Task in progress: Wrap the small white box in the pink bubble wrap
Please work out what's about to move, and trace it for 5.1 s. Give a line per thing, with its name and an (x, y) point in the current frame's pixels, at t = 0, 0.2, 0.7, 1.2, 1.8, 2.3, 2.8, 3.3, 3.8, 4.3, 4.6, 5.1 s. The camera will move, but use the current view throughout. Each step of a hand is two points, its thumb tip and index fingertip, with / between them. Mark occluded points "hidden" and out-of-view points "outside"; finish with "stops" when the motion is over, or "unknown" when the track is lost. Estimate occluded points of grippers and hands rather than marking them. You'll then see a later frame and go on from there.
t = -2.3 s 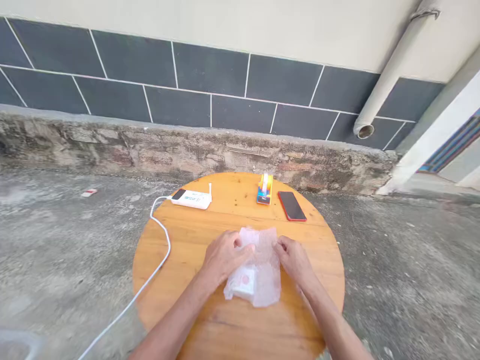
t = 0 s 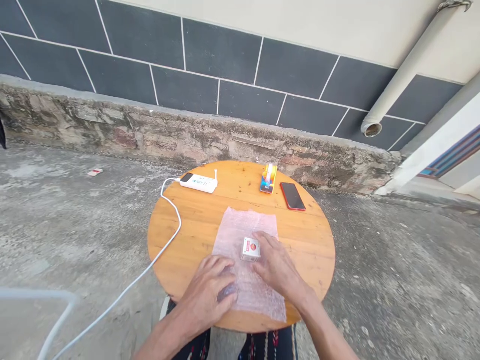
small white box with red logo: (251, 249) (267, 242) (303, 251) (301, 250) (301, 250) (275, 245) (244, 245) (243, 244) (242, 244) (251, 251) stops
pink bubble wrap sheet: (250, 262) (249, 255) (249, 255) (249, 255) (249, 255) (249, 255) (249, 255) (249, 255) (249, 255) (249, 255) (247, 252) (247, 250)
left hand: (232, 294)/(240, 288) (230, 289)/(239, 286) (240, 273)/(251, 262) (238, 274)/(243, 249) (234, 270)/(240, 249) (230, 263)/(236, 252) (231, 264)/(235, 255) (230, 264)/(235, 254) (230, 264)/(236, 254) (229, 262)/(236, 253) (221, 251)/(228, 246) (236, 283)/(247, 264)
right hand: (259, 263)/(252, 237) (272, 252)/(268, 231) (307, 256)/(306, 236) (259, 252)/(257, 235) (312, 263)/(311, 244) (280, 255)/(280, 235) (254, 254)/(251, 236) (254, 254)/(250, 236) (254, 255)/(249, 236) (266, 268)/(260, 256) (264, 308)/(256, 301) (271, 286)/(263, 288)

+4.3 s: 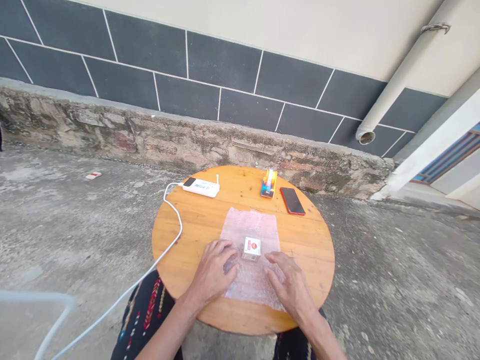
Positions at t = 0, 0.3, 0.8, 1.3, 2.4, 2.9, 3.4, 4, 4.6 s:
pink bubble wrap sheet: (251, 256) (249, 254) (250, 251) (250, 252) (251, 243) (251, 246) (253, 252) (252, 247) (247, 247)
left hand: (233, 264)/(239, 255) (225, 253)/(232, 248) (240, 284)/(251, 265) (236, 275)/(247, 277) (251, 245)/(251, 249) (246, 248)/(248, 252) (245, 255)/(250, 257) (247, 254)/(253, 249) (221, 259)/(216, 261)
right hand: (269, 269)/(263, 257) (268, 308)/(259, 302) (274, 286)/(267, 289) (262, 253)/(257, 233) (273, 258)/(272, 240) (275, 253)/(278, 241) (294, 263)/(294, 250) (255, 267)/(248, 259) (255, 266)/(248, 259)

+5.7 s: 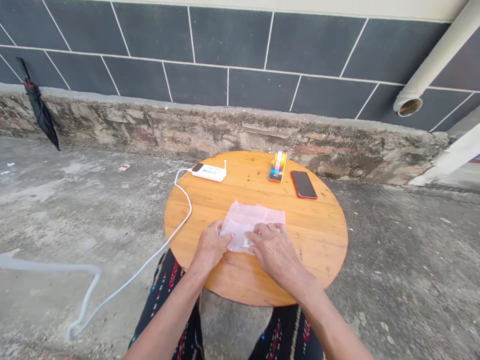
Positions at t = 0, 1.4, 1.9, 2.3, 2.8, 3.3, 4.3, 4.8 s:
pink bubble wrap sheet: (253, 228) (260, 228) (264, 227) (264, 224) (264, 225) (265, 232) (262, 229) (261, 228)
left hand: (231, 234)/(228, 224) (249, 242)/(249, 237) (247, 243)/(254, 248) (250, 243)/(256, 252) (258, 247)/(261, 254) (253, 244)/(257, 255) (252, 245)/(255, 255) (252, 245)/(253, 256)
right hand: (253, 246)/(249, 239) (254, 243)/(252, 225) (256, 246)/(256, 217) (257, 246)/(257, 217) (262, 250)/(256, 219) (289, 254)/(291, 249) (272, 242)/(277, 250) (271, 242)/(275, 248)

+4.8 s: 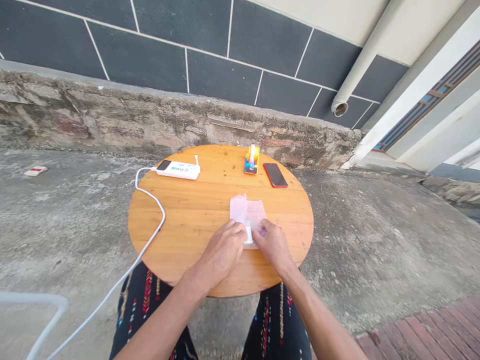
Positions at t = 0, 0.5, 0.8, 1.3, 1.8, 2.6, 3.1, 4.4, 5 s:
left hand: (242, 238)/(244, 249) (243, 237)/(247, 246) (242, 238)/(247, 247) (242, 238)/(247, 246) (242, 241)/(248, 248) (246, 238)/(248, 239) stops
right hand: (257, 232)/(261, 236) (253, 237)/(251, 237) (253, 239)/(245, 236) (252, 244)/(249, 222) (256, 239)/(253, 223) (260, 245)/(262, 215) (264, 234)/(258, 220) (249, 218)/(247, 217) (255, 208)/(251, 214)

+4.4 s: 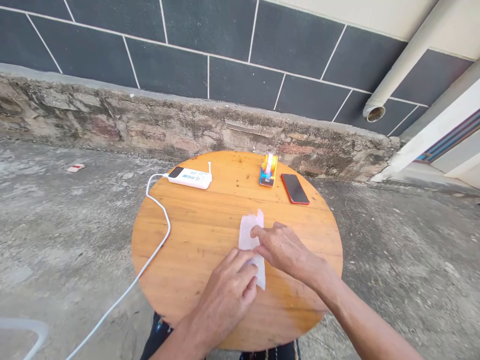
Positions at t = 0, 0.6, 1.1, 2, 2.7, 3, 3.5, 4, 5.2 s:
pink bubble wrap sheet: (252, 250) (254, 250) (253, 249) (255, 253) (253, 252) (255, 251) (255, 252) (257, 251) (251, 262)
left hand: (249, 275)/(258, 281) (249, 272)/(258, 280) (251, 272)/(258, 281) (250, 274)/(257, 279) (248, 275)/(255, 277) (248, 276)/(256, 278) (248, 276)/(257, 279) (251, 272)/(258, 280) (248, 285)/(265, 272)
right hand: (262, 244)/(260, 243) (270, 232)/(265, 238) (270, 230)/(267, 240) (259, 231)/(259, 240) (265, 242)/(255, 240) (277, 258)/(265, 250) (262, 288)/(259, 257) (261, 281)/(257, 261) (261, 283)/(252, 266)

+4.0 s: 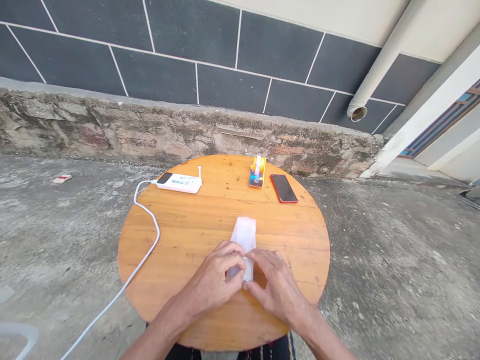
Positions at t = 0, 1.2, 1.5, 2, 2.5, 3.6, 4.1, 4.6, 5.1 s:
small white box with red logo: (241, 267) (237, 278) (237, 283) (237, 283) (236, 283) (236, 285) (236, 280) (237, 277) (236, 270)
pink bubble wrap sheet: (243, 250) (237, 261) (236, 264) (236, 266) (237, 266) (234, 268) (234, 264) (234, 264) (231, 260)
left hand: (237, 271)/(243, 278) (234, 285)/(250, 270) (227, 296)/(247, 280) (232, 249)/(227, 263) (234, 253)/(234, 257) (228, 265)/(232, 281) (223, 276)/(239, 259) (227, 264)/(241, 264) (227, 277)/(236, 260)
right hand: (248, 280)/(243, 260) (247, 281)/(239, 266) (241, 295)/(236, 272) (240, 293)/(237, 277) (239, 292)/(237, 278) (241, 295)/(235, 281) (241, 289)/(235, 278) (243, 285)/(239, 274) (238, 274)/(237, 270)

